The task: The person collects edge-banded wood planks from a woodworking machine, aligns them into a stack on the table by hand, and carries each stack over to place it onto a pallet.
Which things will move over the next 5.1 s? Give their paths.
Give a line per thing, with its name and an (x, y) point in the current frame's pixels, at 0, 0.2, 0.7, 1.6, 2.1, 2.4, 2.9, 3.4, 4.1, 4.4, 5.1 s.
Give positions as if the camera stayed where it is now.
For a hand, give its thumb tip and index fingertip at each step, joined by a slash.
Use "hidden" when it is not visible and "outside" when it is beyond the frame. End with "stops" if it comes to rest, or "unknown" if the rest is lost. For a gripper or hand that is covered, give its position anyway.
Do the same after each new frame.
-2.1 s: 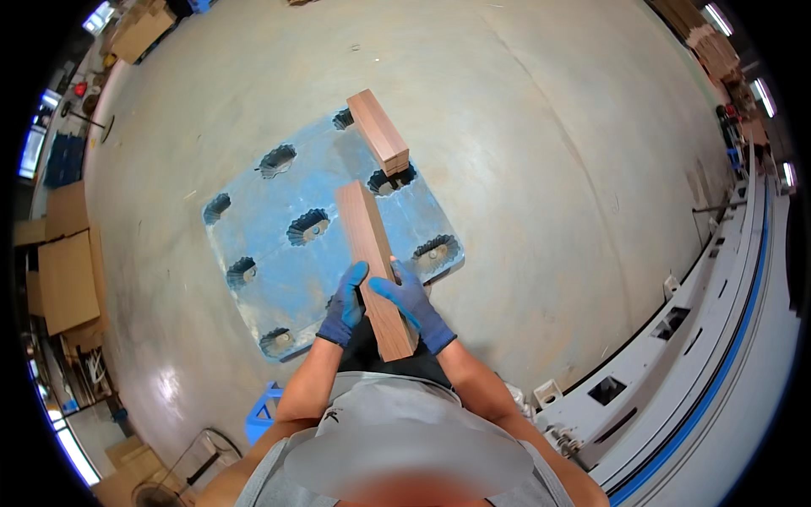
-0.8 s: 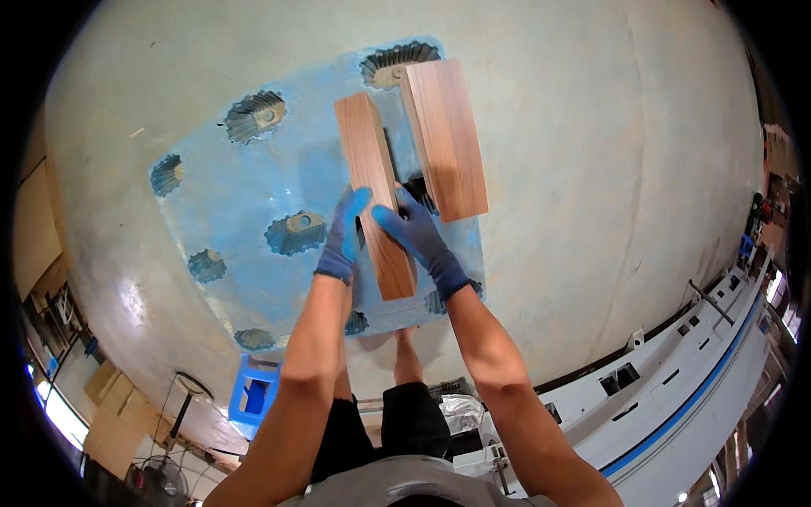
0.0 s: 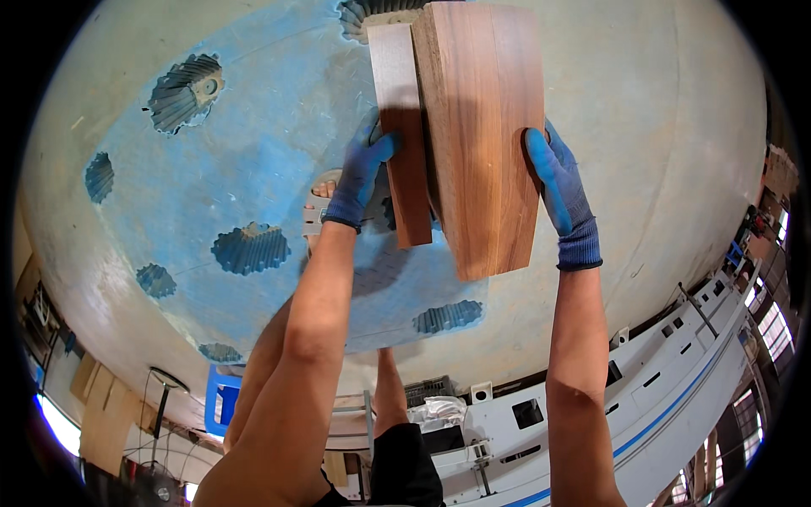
stack of wood planks: (402, 137) (404, 134) (406, 132) (413, 135) (416, 148) stops
left hand: (394, 139)/(388, 116) (395, 138)/(389, 113) (405, 138)/(398, 116) (426, 134)/(388, 112) (316, 184)/(313, 173) (275, 345)/(284, 345) (311, 416)/(302, 402) (312, 445)/(313, 429) (272, 426)/(270, 415) (325, 452)/(316, 437) (285, 454)/(279, 447)
right hand: (532, 131)/(528, 109) (522, 128)/(514, 115) (522, 131)/(508, 120) (530, 130)/(514, 121) (581, 203)/(591, 182) (483, 368)/(488, 349) (486, 425)/(483, 423) (447, 451)/(444, 451) (387, 472)/(389, 472) (381, 474)/(383, 475) (348, 459)/(348, 459)

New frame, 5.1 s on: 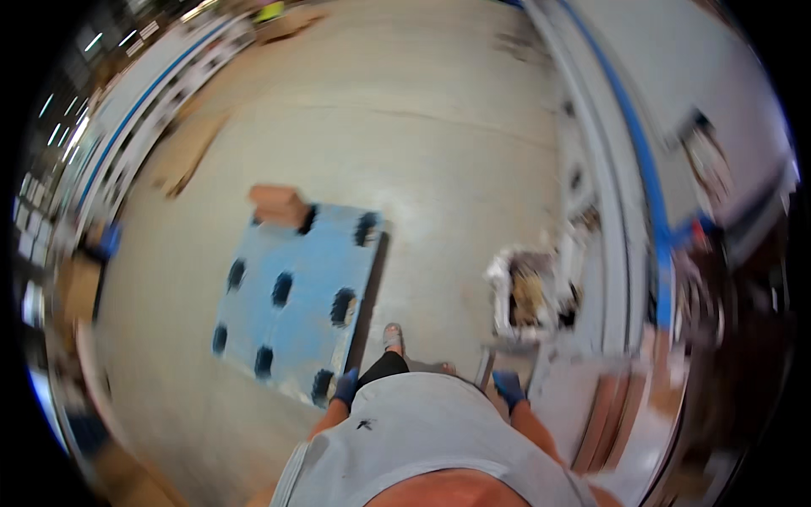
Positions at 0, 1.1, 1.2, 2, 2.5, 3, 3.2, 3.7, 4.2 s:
brown wood plank: hidden (627, 426) (627, 426) (627, 426) (627, 426) (627, 426) (625, 425) (623, 422) (646, 429)
brown wood plank: hidden hidden hidden (663, 370) (663, 370) (663, 370) (663, 370) (663, 370) (660, 410)
left hand: (360, 369)/(357, 372) (352, 392)/(351, 389) (351, 392)/(350, 389) (366, 380)/(365, 380) (386, 375)/(384, 376) (403, 377)/(400, 374) (406, 367)/(401, 367) (415, 372)/(410, 371) (416, 370)/(410, 369)
right hand: (493, 380)/(495, 382) (528, 444)/(547, 439) (525, 446)/(544, 441) (526, 445)/(542, 441) (585, 425)/(602, 422) (609, 425)/(623, 424) (631, 426)/(632, 427) (623, 423)/(620, 427) (630, 456)/(636, 455)

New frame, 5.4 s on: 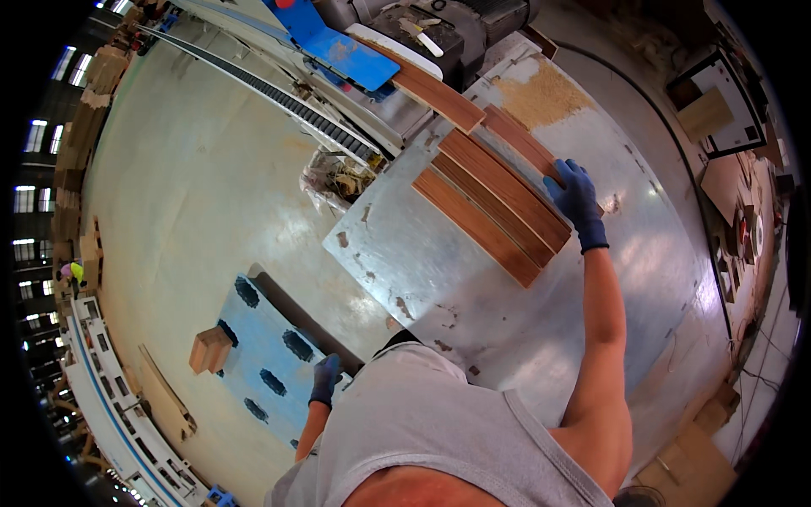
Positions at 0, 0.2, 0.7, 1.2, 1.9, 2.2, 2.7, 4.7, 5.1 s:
stack of wood planks: (485, 218) (485, 218) (485, 218) (487, 213) (438, 267) (432, 273) (439, 275) (459, 253) (459, 253)
brown wood plank: (535, 152) (513, 170) (506, 176) (499, 174) (456, 242) (449, 246) (460, 250) hidden hidden
brown wood plank: hidden hidden hidden hidden (353, 109) (353, 109) (353, 109) (440, 108) (505, 172)
brown wood plank: (435, 94) (435, 94) (435, 94) (435, 94) (435, 94) (435, 94) (435, 94) (435, 94) (506, 181)
left hand: (335, 354)/(337, 354) (332, 344)/(337, 343) (431, 243)/(430, 211) (463, 238)/(476, 206) (407, 295)/(420, 272) (394, 288)/(399, 257) (387, 271)/(375, 242) (346, 239)/(336, 224) (353, 250)/(343, 233)
right hand: (549, 181)/(555, 163) (533, 202)/(541, 180) (509, 207)/(525, 160) (510, 205)/(520, 162) (463, 269)/(472, 228) (461, 274)/(471, 240) (464, 331)/(488, 324) (487, 153)/(504, 122) (513, 197)/(527, 165)

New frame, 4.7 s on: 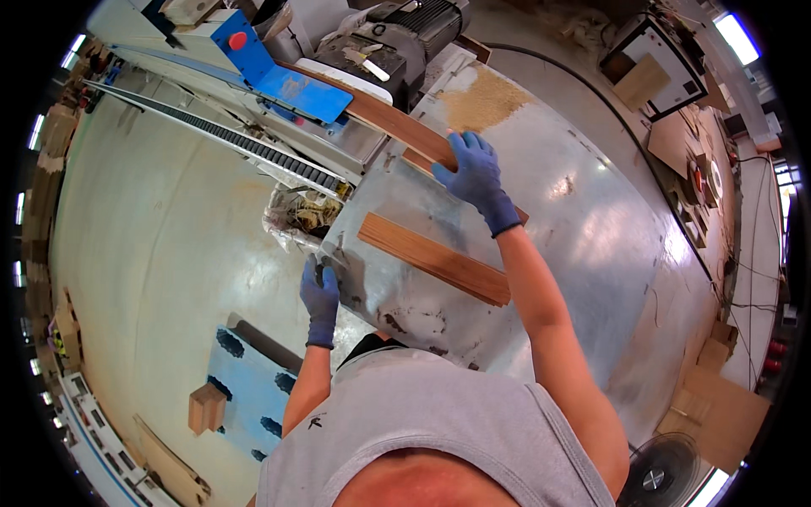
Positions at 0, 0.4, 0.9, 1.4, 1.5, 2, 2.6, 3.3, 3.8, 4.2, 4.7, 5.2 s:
stack of wood planks: (435, 260) (435, 260) (435, 260) (430, 257) (422, 254) (426, 270) (413, 293) (417, 290) (413, 282) (418, 283) (421, 283) (422, 288)
brown wood plank: (408, 131) (467, 177) (457, 215) hidden hidden hidden hidden hidden hidden hidden hidden hidden
brown wood plank: (459, 185) (464, 185) (457, 219) hidden hidden hidden hidden hidden hidden hidden hidden hidden
left hand: (325, 269)/(312, 256) (333, 278)/(320, 264) (332, 269)/(320, 256) (358, 223)/(349, 211) (363, 222)/(358, 213) (361, 231)/(365, 225) (337, 293)/(334, 260) (400, 264)/(393, 241) (338, 242)/(355, 228) (347, 248)/(363, 231) (357, 252)/(363, 233) (413, 271)/(409, 248)
right hand: (444, 163)/(456, 131) (473, 199)/(481, 167) (485, 239)/(491, 203) (444, 284)/(450, 242) (446, 282)/(452, 236) (439, 280)/(434, 247) (422, 311)/(419, 291) (419, 315)/(424, 272) (421, 319)/(427, 271) (425, 321)/(427, 271) (424, 316)/(425, 273) (419, 316)/(424, 271)

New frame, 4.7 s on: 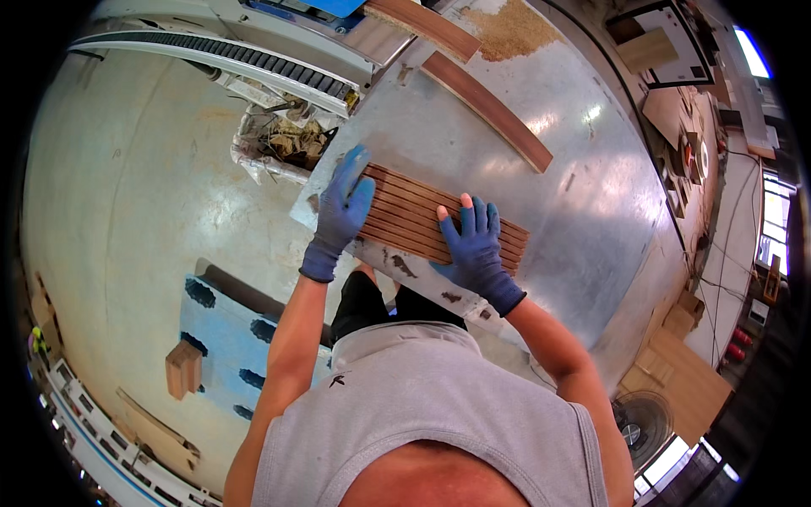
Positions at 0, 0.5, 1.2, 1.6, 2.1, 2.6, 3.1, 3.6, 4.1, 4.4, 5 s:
stack of wood planks: (438, 221) (437, 227) (434, 212) (386, 242) (215, 334) (182, 396) (192, 403) (197, 383) stops
left hand: (365, 182)/(369, 157) (429, 206)/(425, 178) (361, 221)/(350, 199) (328, 253)/(331, 235) (205, 344)/(209, 311) (177, 407)/(175, 389) (190, 415)/(191, 405) (193, 395)/(195, 387) (199, 386)/(201, 381) (194, 383)/(198, 378) (191, 386)/(195, 380)
right hand: (435, 259)/(443, 208) (431, 258)/(442, 206) (446, 256)/(450, 211) (402, 268)/(393, 219) (220, 350)/(209, 325) (181, 398)/(177, 378) (186, 397)/(186, 380) (196, 376)/(197, 366) (194, 371)/(194, 358) (193, 364)/(195, 355) (189, 365)/(192, 355)

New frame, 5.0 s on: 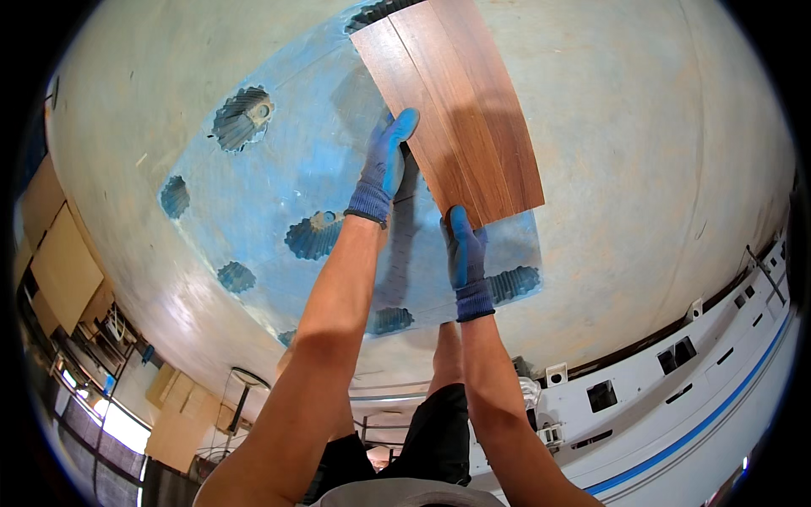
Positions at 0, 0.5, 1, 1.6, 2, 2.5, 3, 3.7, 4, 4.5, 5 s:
stack of wood planks: (416, 117) (429, 143) (477, 172) (503, 205) (482, 192) (451, 162) (415, 147) (414, 147) (434, 151) stops
left hand: (409, 112)/(409, 98) (424, 108)/(416, 104) (406, 95)/(414, 86) (417, 123)/(404, 88) (362, 101)/(381, 101) (292, 11)/(301, 8) outside outside (279, 10)/(295, 16) (269, 300)/(287, 296) (316, 372)/(320, 360)
right hand: (459, 211)/(465, 198) (464, 251)/(468, 228) (432, 196)/(444, 180) (422, 194)/(445, 185) (427, 216)/(440, 205) (427, 200)/(439, 185) (422, 196)/(435, 187) (421, 195)/(442, 183) (423, 211)/(442, 196) (470, 327)/(469, 319) (526, 382)/(523, 381)

